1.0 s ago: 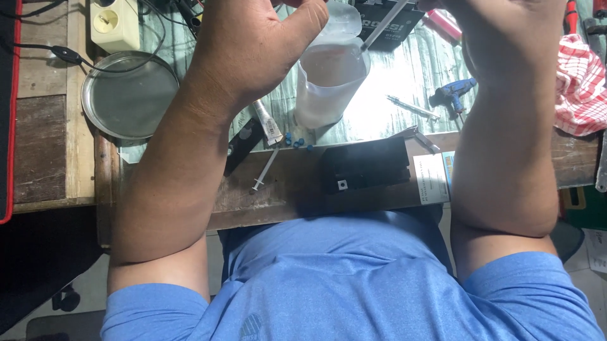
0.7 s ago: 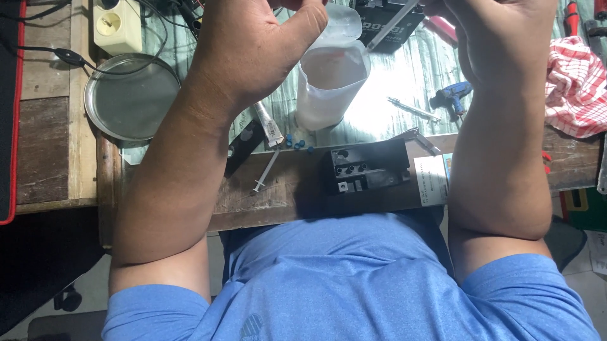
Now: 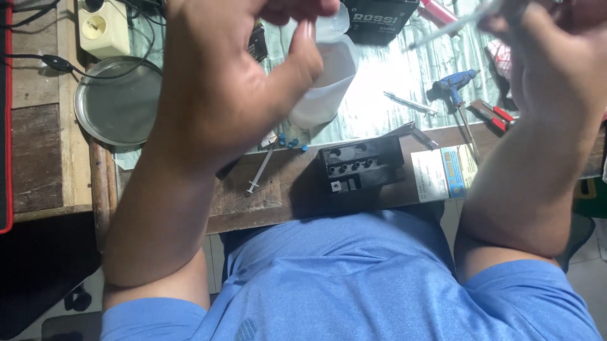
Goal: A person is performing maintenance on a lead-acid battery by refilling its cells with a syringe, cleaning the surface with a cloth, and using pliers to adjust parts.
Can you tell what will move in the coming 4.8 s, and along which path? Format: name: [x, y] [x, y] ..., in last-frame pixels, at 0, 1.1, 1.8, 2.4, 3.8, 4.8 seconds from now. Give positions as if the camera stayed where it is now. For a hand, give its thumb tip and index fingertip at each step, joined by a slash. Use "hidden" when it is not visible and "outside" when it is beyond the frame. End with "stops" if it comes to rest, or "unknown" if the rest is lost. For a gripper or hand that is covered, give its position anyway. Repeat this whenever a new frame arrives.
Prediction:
thin clear syringe: [453, 27] [418, 83] stops
red utility knife: [493, 115] [493, 115] [541, 102] hidden [487, 205] [386, 208]
blue T-handle wrench: [456, 95] [456, 95] [456, 95] [483, 64] [495, 69] [495, 69]
left hand: [308, 23]/[329, 4] [329, 170]/[336, 168] [272, 182]/[266, 176] [262, 169]/[259, 164] [372, 221]/[374, 185] [341, 191]/[349, 174]
right hand: outside [426, 113]/[429, 104] [456, 136]/[477, 136] [495, 102]/[503, 107] [380, 191]/[392, 171] [357, 194]/[361, 166]

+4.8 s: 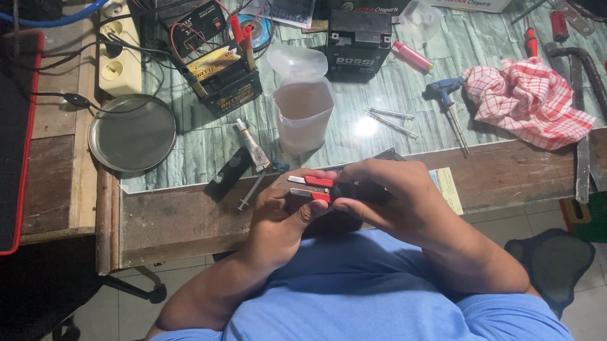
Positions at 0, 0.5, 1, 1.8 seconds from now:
left hand: [322, 203]/[330, 189] [319, 202]/[321, 174] [319, 204]/[316, 181] [318, 209]/[315, 185]
right hand: [338, 207]/[341, 182] [342, 209]/[337, 189] [335, 203]/[325, 178] [338, 201]/[338, 189]

